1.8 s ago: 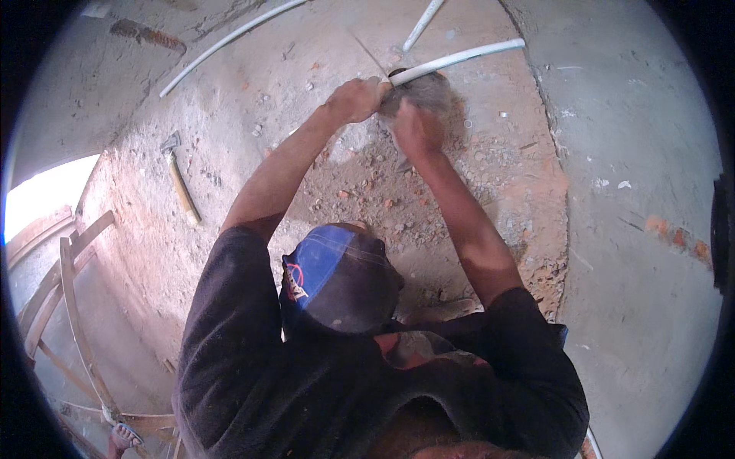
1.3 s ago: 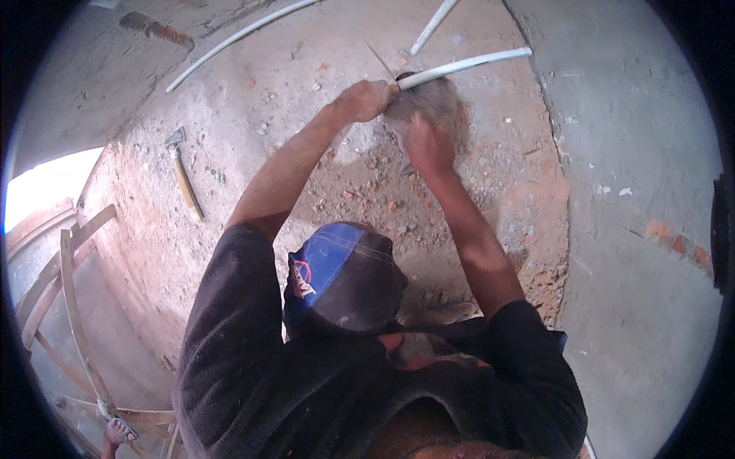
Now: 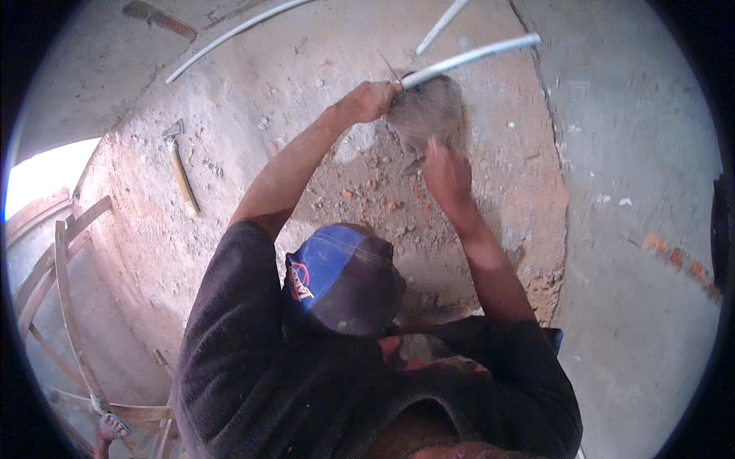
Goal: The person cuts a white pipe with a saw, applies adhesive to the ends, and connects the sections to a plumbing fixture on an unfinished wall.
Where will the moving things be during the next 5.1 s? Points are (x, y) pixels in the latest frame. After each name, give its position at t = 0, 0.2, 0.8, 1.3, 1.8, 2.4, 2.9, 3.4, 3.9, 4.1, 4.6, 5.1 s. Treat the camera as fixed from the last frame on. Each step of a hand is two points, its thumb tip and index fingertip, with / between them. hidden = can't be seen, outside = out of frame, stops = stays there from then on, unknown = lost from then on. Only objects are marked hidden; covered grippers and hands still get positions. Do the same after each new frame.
orange hacksaw blade: (405, 96) (400, 68) (409, 98) (397, 70) (401, 83) (392, 75) (393, 75) (415, 109) (395, 77) (413, 105) (413, 103) (398, 75)
left hand: (397, 92)/(389, 98) (407, 90)/(398, 96) (399, 91)/(392, 99) (406, 93)/(402, 92) (398, 93)/(399, 88) (397, 96)/(400, 89) (393, 98)/(395, 90) (397, 98)/(387, 89) (397, 100)/(402, 90) (392, 101)/(392, 89) (391, 105)/(392, 95) (400, 100)/(399, 89)
right hand: (428, 149)/(430, 147) (418, 116)/(422, 114) (432, 141)/(433, 144) (422, 108)/(425, 109) (428, 133)/(429, 131) (423, 115)/(424, 113) (421, 118)/(423, 118) (438, 145)/(439, 146) (429, 129)/(431, 128) (435, 145)/(436, 146) (435, 149)/(436, 148) (421, 114)/(424, 112)

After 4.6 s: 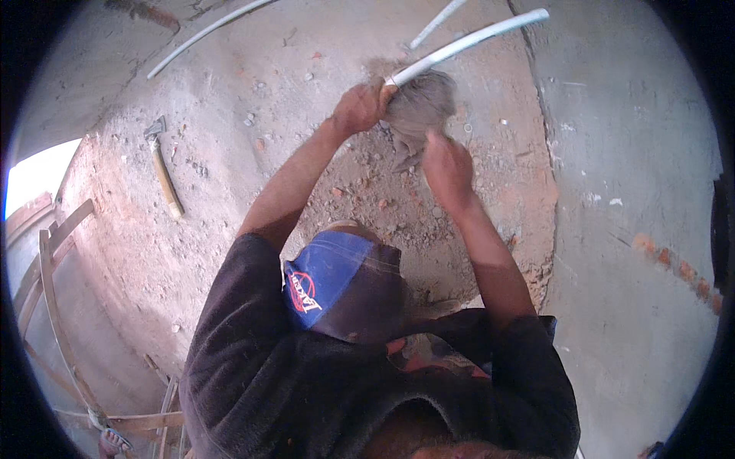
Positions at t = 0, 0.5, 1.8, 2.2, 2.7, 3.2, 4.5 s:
orange hacksaw blade: (408, 100) (393, 70) (389, 67) (401, 89) (399, 86) (391, 63) (406, 90)
medium-length white pipe with blue print: (464, 42) (472, 52) (466, 46) (457, 45) (453, 43) (468, 57) (469, 54)
left hand: (383, 102)/(384, 91) (394, 97)/(393, 84) (399, 84)/(386, 85) (391, 93)/(379, 83) (388, 92)/(381, 79) (398, 93)/(389, 86) (401, 86)/(391, 92)
right hand: (430, 148)/(431, 146) (416, 112)/(419, 110) (418, 111)/(420, 114) (431, 138)/(434, 140) (426, 127)/(427, 125) (415, 105)/(418, 106) (430, 126)/(432, 129)

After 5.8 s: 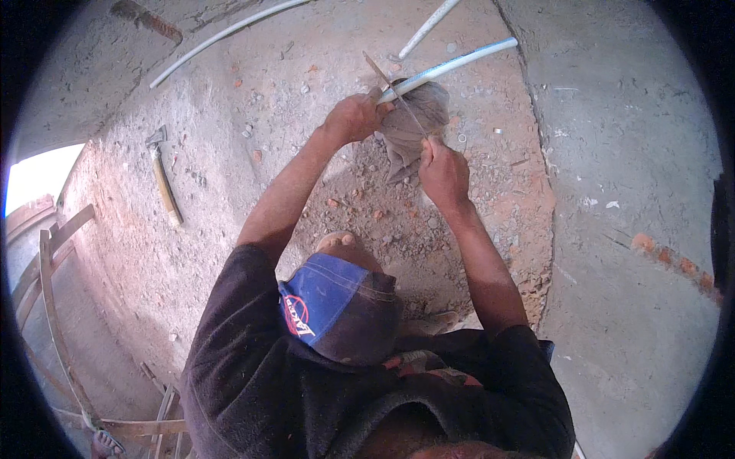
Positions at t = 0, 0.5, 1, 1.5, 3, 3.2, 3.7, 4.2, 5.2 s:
orange hacksaw blade: (396, 95) (382, 78) (381, 77) (390, 86) (390, 85) (390, 88) (388, 90) (391, 97) (393, 104)
medium-length white pipe with blue print: (447, 65) (448, 69) (448, 69) (453, 73) (433, 59) stops
right hand: (426, 143)/(429, 143) (407, 123)/(412, 125) (404, 126)/(409, 128) (409, 127)/(413, 132) (421, 128)/(424, 131) (422, 136)/(425, 139) (413, 135)/(416, 137) (412, 135)/(413, 137) (413, 142)/(415, 141)

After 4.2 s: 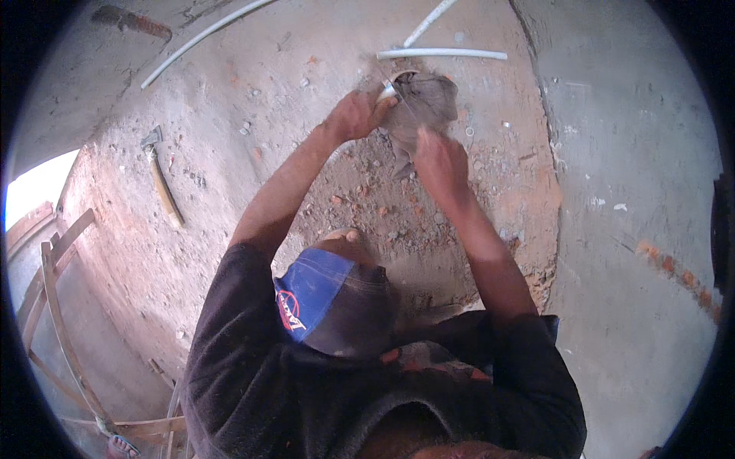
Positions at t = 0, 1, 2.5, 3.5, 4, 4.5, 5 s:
orange hacksaw blade: (396, 93) (399, 100) (404, 108) (403, 105) (395, 95) (391, 82) (395, 95)
left hand: (393, 103)/(384, 95) (392, 103)/(382, 93) (394, 103)/(386, 101) (393, 98)/(389, 96) (395, 100)/(393, 100) (397, 99)/(391, 106) (397, 100)/(391, 110)
right hand: (419, 134)/(420, 135) (420, 141)/(422, 139) (424, 144)/(426, 144) (426, 146)/(428, 144) (421, 140)/(423, 135) (418, 128)/(419, 120) (421, 136)/(424, 137)

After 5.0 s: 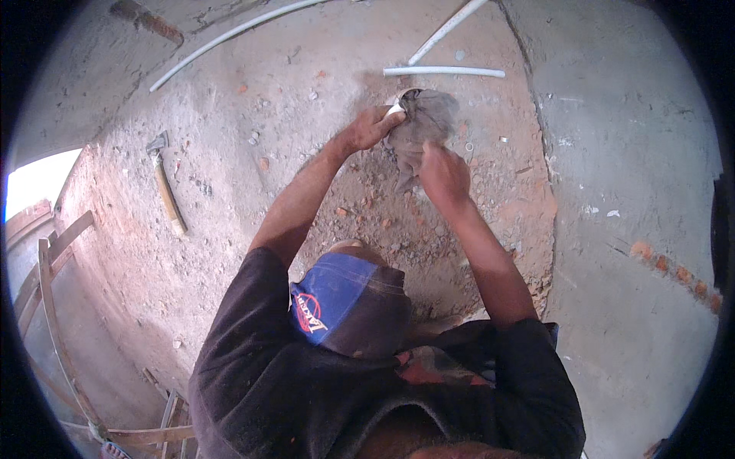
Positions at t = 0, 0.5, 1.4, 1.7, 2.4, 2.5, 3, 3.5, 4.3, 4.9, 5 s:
orange hacksaw blade: (402, 110) (399, 100) (396, 100) (407, 124) (425, 118) (430, 110) (436, 114) (711, 209) hidden hidden hidden
short white pipe section: (392, 112) (369, 128) (390, 112) (388, 113) (383, 119) (376, 129) (416, 146) (656, 319) hidden hidden hidden
left hand: (404, 115)/(397, 125) (395, 105)/(390, 119) (401, 116)/(387, 113) (398, 117)/(385, 111) (401, 115)/(388, 105) (402, 114)/(389, 101) (421, 110)/(416, 97) (691, 239)/(662, 263) unknown
right hand: (426, 150)/(428, 150) (433, 142)/(435, 145) (420, 150)/(424, 145) (425, 162)/(426, 158) (445, 171)/(445, 166) (452, 169)/(451, 165) (423, 169)/(424, 167) (639, 376)/(629, 356) unknown

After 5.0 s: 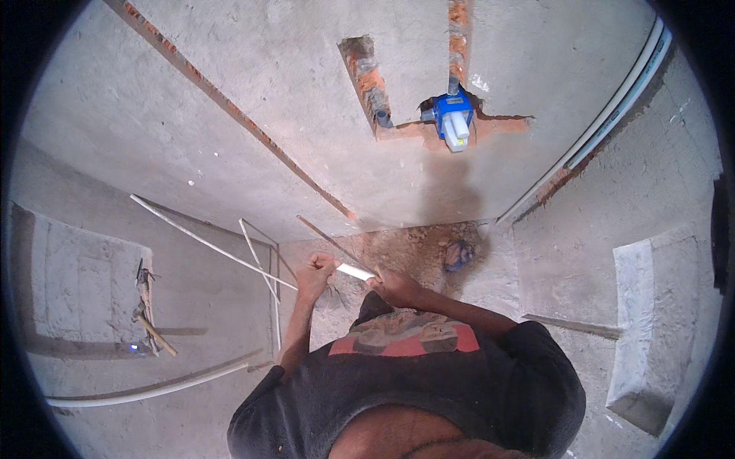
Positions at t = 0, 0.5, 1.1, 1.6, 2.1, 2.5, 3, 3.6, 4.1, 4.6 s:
orange hacksaw blade: (338, 246) (348, 231) (324, 247) (305, 282) (328, 290) (323, 297) (355, 263) (367, 246) (374, 234) (365, 240)
short white pipe section: (355, 272) (355, 253) (344, 274) (327, 280) (352, 283) (350, 290) (370, 266) (392, 245) (400, 181) (384, 81)
left hand: (337, 263)/(334, 261) (321, 242)/(322, 240) (322, 261)/(328, 266) (348, 343)/(351, 348) (436, 369)/(440, 373) (418, 367)/(416, 369) (356, 265)/(359, 267) (364, 239)/(370, 240) (366, 219)/(369, 222) (366, 233)/(368, 233)
right hand: (372, 282)/(379, 275) (371, 269)/(382, 261) (350, 275)/(362, 276) (336, 274)/(347, 274) (359, 276)/(372, 276) (367, 284)/(374, 282) (379, 274)/(381, 272) (416, 252)/(409, 240) (422, 177)/(418, 160) (392, 66)/(383, 44)

